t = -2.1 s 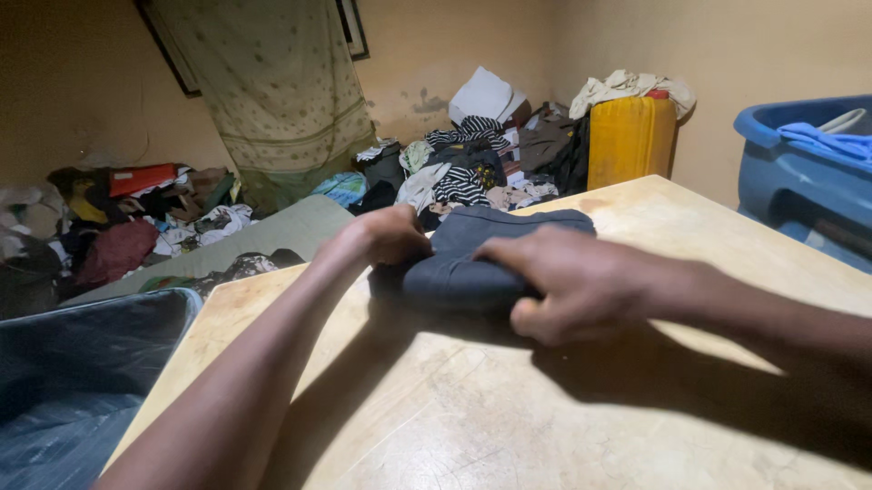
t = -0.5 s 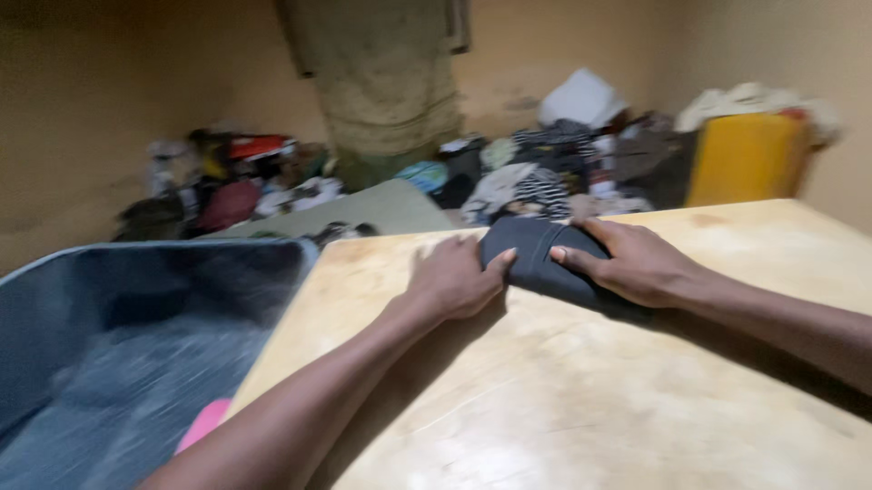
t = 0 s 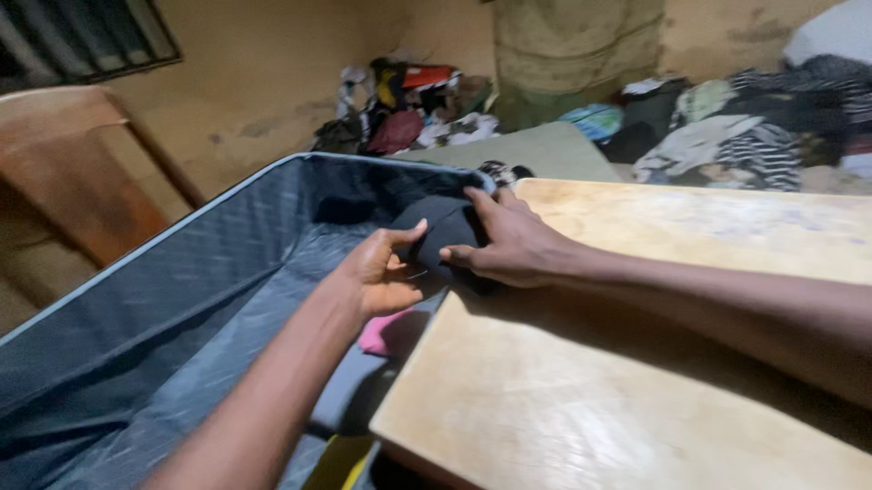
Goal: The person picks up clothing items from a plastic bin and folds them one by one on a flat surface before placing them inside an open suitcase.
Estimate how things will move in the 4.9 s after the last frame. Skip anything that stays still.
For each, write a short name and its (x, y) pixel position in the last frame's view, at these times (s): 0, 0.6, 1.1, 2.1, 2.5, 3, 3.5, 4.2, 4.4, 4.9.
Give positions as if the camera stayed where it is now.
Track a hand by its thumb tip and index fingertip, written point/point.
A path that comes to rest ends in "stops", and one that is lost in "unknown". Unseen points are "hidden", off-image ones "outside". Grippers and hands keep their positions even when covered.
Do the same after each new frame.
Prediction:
folded black garment: (439, 241) (407, 277) (399, 315) (423, 304) (423, 313) stops
left hand: (426, 226)/(439, 239) (388, 279)/(399, 291) (387, 317)/(376, 329) (429, 295)/(411, 295) (705, 201)/(688, 200) outside unknown
right hand: (449, 254)/(471, 193) (452, 230)/(459, 193) (447, 236)/(455, 201) (477, 208)/(479, 202) (737, 193)/(720, 203) outside unknown

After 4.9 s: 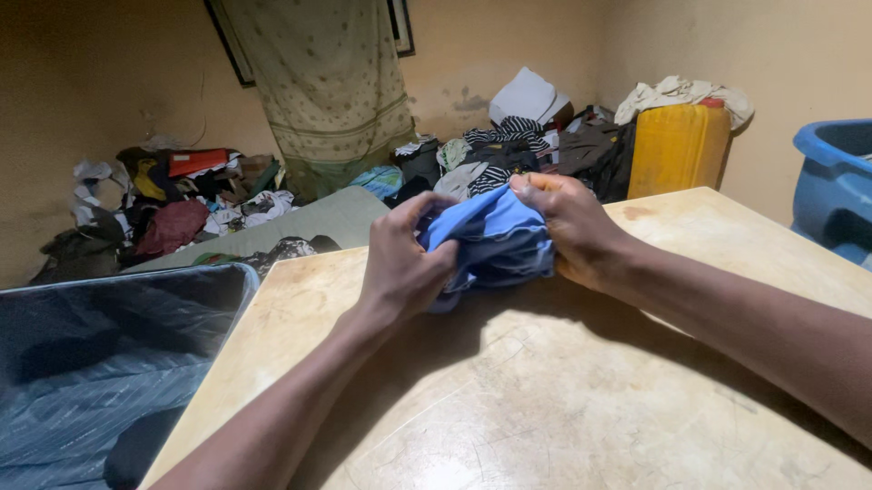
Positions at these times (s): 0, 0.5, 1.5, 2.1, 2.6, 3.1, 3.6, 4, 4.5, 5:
blue short-sleeved top: (488, 245) (474, 268) (475, 287) (446, 304) (478, 305) (479, 277) (483, 280) (490, 293) (493, 258) (475, 271)
left hand: (446, 237)/(456, 205) (437, 203)/(454, 227) (488, 215)/(486, 242) (425, 220)/(444, 231) (393, 228)/(413, 258) (406, 210)/(445, 217) (359, 201)/(397, 207) (415, 183)/(478, 200) (387, 227)/(399, 227) (435, 199)/(479, 194)
right hand: (512, 179)/(503, 200) (512, 220)/(508, 209) (493, 196)/(485, 204) (470, 258)/(468, 243) (503, 312)/(508, 329) (548, 247)/(532, 230) (543, 206)/(543, 229) (497, 298)/(504, 263) (580, 148)/(577, 156) (516, 221)/(496, 207)

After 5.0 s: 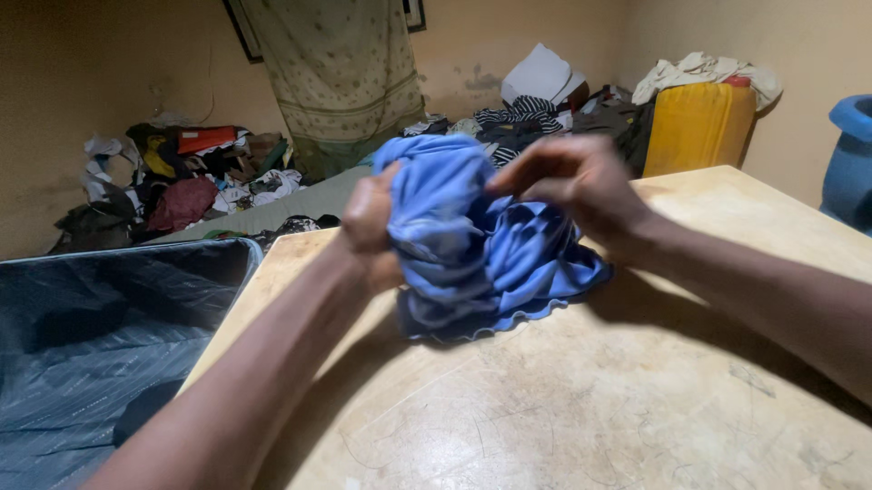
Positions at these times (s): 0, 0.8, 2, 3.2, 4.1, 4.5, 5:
blue short-sleeved top: (480, 245) (491, 236) (496, 238) (491, 277) (503, 244) (526, 240) (522, 242)
left hand: (439, 169)/(484, 165) (402, 177)/(380, 176) (461, 147)/(514, 169) (450, 230)/(427, 190) (435, 142)/(462, 159) (479, 168)/(532, 183) (461, 166)/(505, 189)
right hand: (524, 193)/(503, 179) (586, 124)/(571, 141) (514, 213)/(488, 197) (607, 275)/(600, 264) (521, 217)/(508, 205) (516, 177)/(502, 153) (527, 174)/(515, 172)

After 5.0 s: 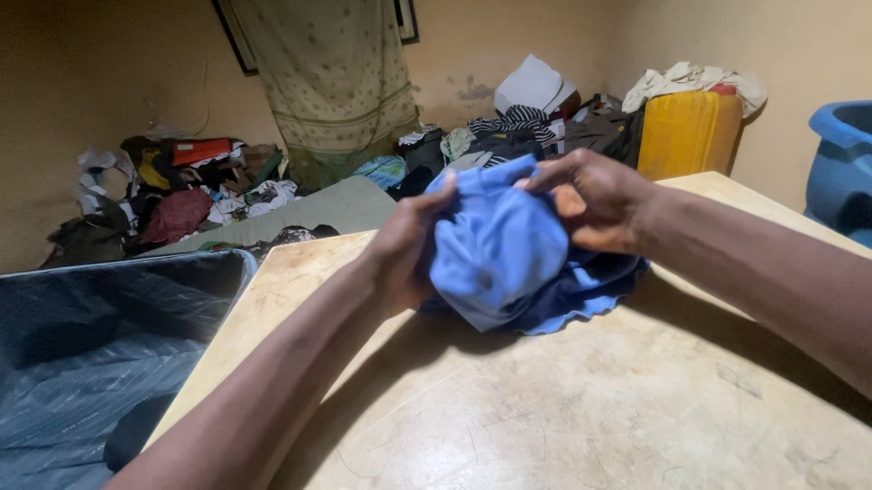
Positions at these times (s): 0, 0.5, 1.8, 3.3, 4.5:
blue short-sleeved top: (515, 252) (526, 258) (598, 319) (541, 157) (568, 277)
left hand: (454, 178)/(498, 200) (453, 194)/(467, 182) (569, 330)/(584, 315) (384, 159)/(403, 145) (469, 290)/(480, 302)
right hand: (519, 185)/(507, 183) (521, 181)/(520, 171) (548, 244)/(528, 246) (672, 94)/(710, 98) (649, 293)/(637, 288)

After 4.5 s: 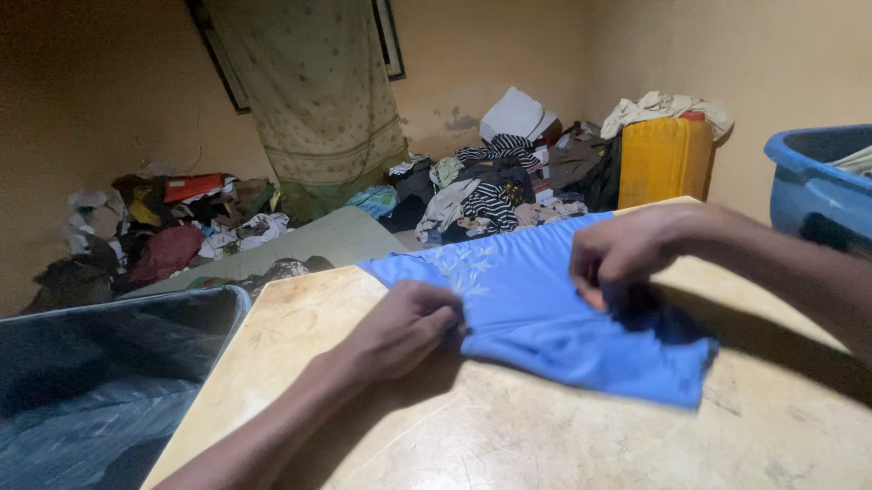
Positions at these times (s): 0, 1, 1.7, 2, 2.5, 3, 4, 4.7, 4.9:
blue short-sleeved top: (545, 302) (460, 306) (438, 297) (437, 297) (437, 296) (437, 295) (494, 258) (465, 236) (490, 258)
left hand: (452, 318)/(462, 329) (456, 287)/(437, 272) (545, 219)/(556, 241) (526, 209)/(539, 250) (534, 219)/(519, 255) (538, 223)/(528, 259) (378, 319)/(391, 302) (280, 253)/(286, 257) (306, 263)/(313, 263)
right hand: (622, 314)/(611, 310) (594, 285)/(603, 282) (600, 210)/(602, 225) (601, 199)/(584, 197) (605, 170)/(598, 169) (564, 230)/(560, 229) (647, 143)/(646, 148) (665, 165)/(661, 164) (659, 188)/(649, 192)

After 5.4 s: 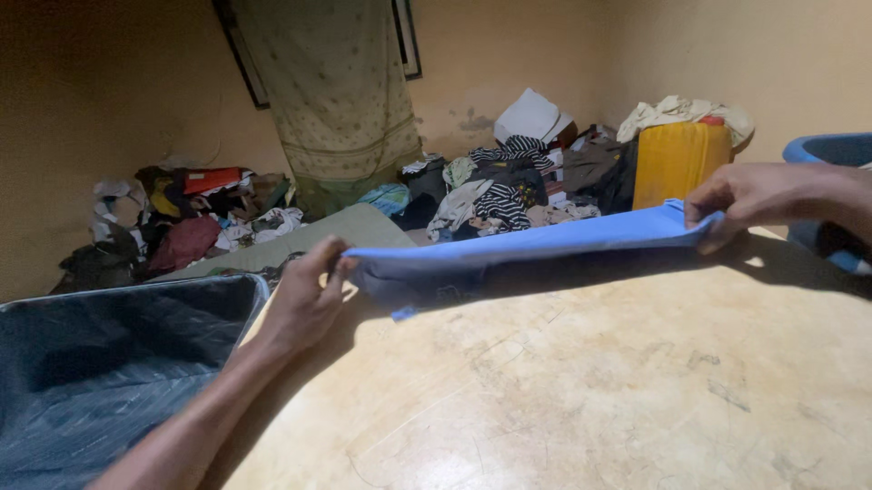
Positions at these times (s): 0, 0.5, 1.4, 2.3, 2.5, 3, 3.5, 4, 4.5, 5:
blue short-sleeved top: (525, 252) (539, 299) (513, 291) (534, 296) (535, 295) (535, 290) (544, 287) (569, 279) stops
left hand: (354, 257)/(358, 262) (327, 268)/(340, 285) (344, 326)/(320, 315) (328, 256)/(315, 265) (348, 273)/(337, 265) (306, 244)/(300, 251) (393, 293)/(379, 270) (381, 273)/(354, 297) (369, 267)/(372, 276) (342, 313)/(379, 292)
right hand: (698, 253)/(698, 241) (803, 244)/(825, 251) (594, 262)/(591, 229) (605, 232)/(615, 219) (609, 235)/(637, 229) (593, 249)/(605, 222) (601, 247)/(608, 226) (491, 336)/(470, 321) (494, 315)/(481, 313) (520, 327)/(485, 329)

